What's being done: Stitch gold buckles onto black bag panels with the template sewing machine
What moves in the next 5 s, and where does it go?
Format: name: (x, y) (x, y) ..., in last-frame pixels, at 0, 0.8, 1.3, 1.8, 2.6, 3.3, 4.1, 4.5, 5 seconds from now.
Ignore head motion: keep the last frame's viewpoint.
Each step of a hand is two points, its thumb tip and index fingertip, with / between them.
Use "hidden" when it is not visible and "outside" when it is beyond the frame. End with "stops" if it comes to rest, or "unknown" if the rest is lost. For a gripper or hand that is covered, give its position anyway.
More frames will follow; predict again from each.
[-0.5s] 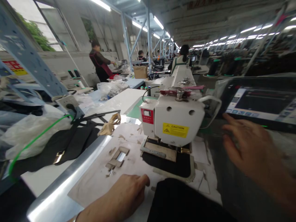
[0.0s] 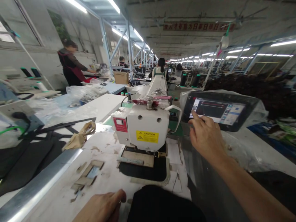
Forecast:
right hand: (192, 127)/(190, 123) (190, 127)/(191, 119) (190, 127)/(190, 121) (192, 127)/(191, 123) (192, 129)/(188, 122) (163, 163)/(153, 155) (163, 163)/(154, 156) (164, 164)/(154, 156) (169, 163)/(159, 156)

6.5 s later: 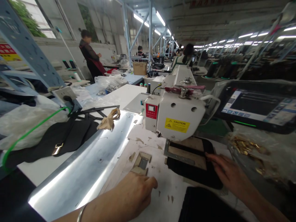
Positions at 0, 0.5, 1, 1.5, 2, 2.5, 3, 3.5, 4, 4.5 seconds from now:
black bag panel: (201, 191) (201, 191) outside outside outside outside outside outside outside outside
left hand: (147, 192)/(155, 193) (177, 171)/(175, 175) outside outside (186, 205)/(190, 211) outside outside outside outside outside
right hand: (215, 163)/(207, 156) (228, 166)/(221, 159) outside/(233, 213) outside/(226, 212) outside/(226, 215) outside/(219, 218) outside outside outside/(242, 214) (245, 204)/(240, 200)

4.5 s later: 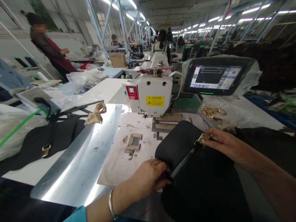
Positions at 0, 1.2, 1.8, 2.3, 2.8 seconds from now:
black bag panel: (199, 176) (190, 176) stops
left hand: (170, 183)/(169, 174) (182, 167)/(181, 164) (186, 166)/(184, 163) (187, 167)/(185, 167) (183, 175)/(186, 174)
right hand: (202, 140)/(202, 141) (201, 150)/(199, 151) (198, 156)/(195, 154) (194, 158)/(194, 157) (198, 158)/(196, 154)

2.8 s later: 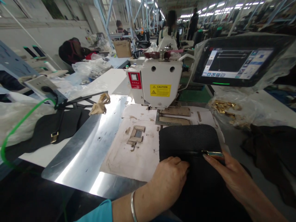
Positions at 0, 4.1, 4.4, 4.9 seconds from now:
black bag panel: (194, 173) (195, 149) (206, 176) (201, 177)
pink thread snips: (175, 52) (164, 47) (231, 29) (220, 166)
left hand: (186, 170)/(189, 170) (208, 162)/(212, 164) (201, 156)/(207, 161) (205, 154)/(207, 160)
right hand: (204, 155)/(202, 151) (169, 54)/(169, 54) (229, 48)/(216, 55) (222, 168)/(223, 170)

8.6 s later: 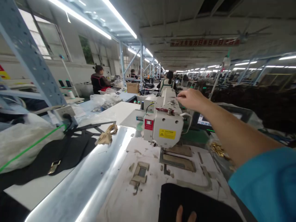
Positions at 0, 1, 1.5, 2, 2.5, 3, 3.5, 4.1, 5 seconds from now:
black bag panel: hidden (211, 193) (192, 187) (190, 185) (189, 184) (189, 183) (187, 185) (193, 190) hidden
right hand: (176, 98)/(177, 100) (229, 186)/(231, 180) (195, 154)/(194, 145) (208, 191)/(201, 183) (203, 197)/(196, 182) (202, 187)/(197, 179) (207, 198)/(201, 180) (221, 153)/(217, 152) unknown

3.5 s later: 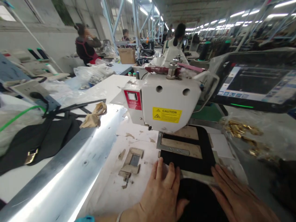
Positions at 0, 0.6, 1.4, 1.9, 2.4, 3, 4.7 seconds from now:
black bag panel: (192, 179) (199, 186) hidden hidden (196, 183) stops
gold buckle: hidden (241, 132) hidden hidden (208, 153) (199, 157) (195, 143)
black strap: hidden hidden hidden (75, 113) (66, 101) (192, 159) hidden
left hand: (189, 203)/(179, 169) (179, 195)/(178, 169) (114, 160)/(114, 158) (83, 123)/(80, 119) (76, 105)/(80, 104) (184, 163)/(186, 162) (194, 159)/(192, 140)
right hand: (216, 191)/(210, 170) (243, 136)/(236, 134) unknown

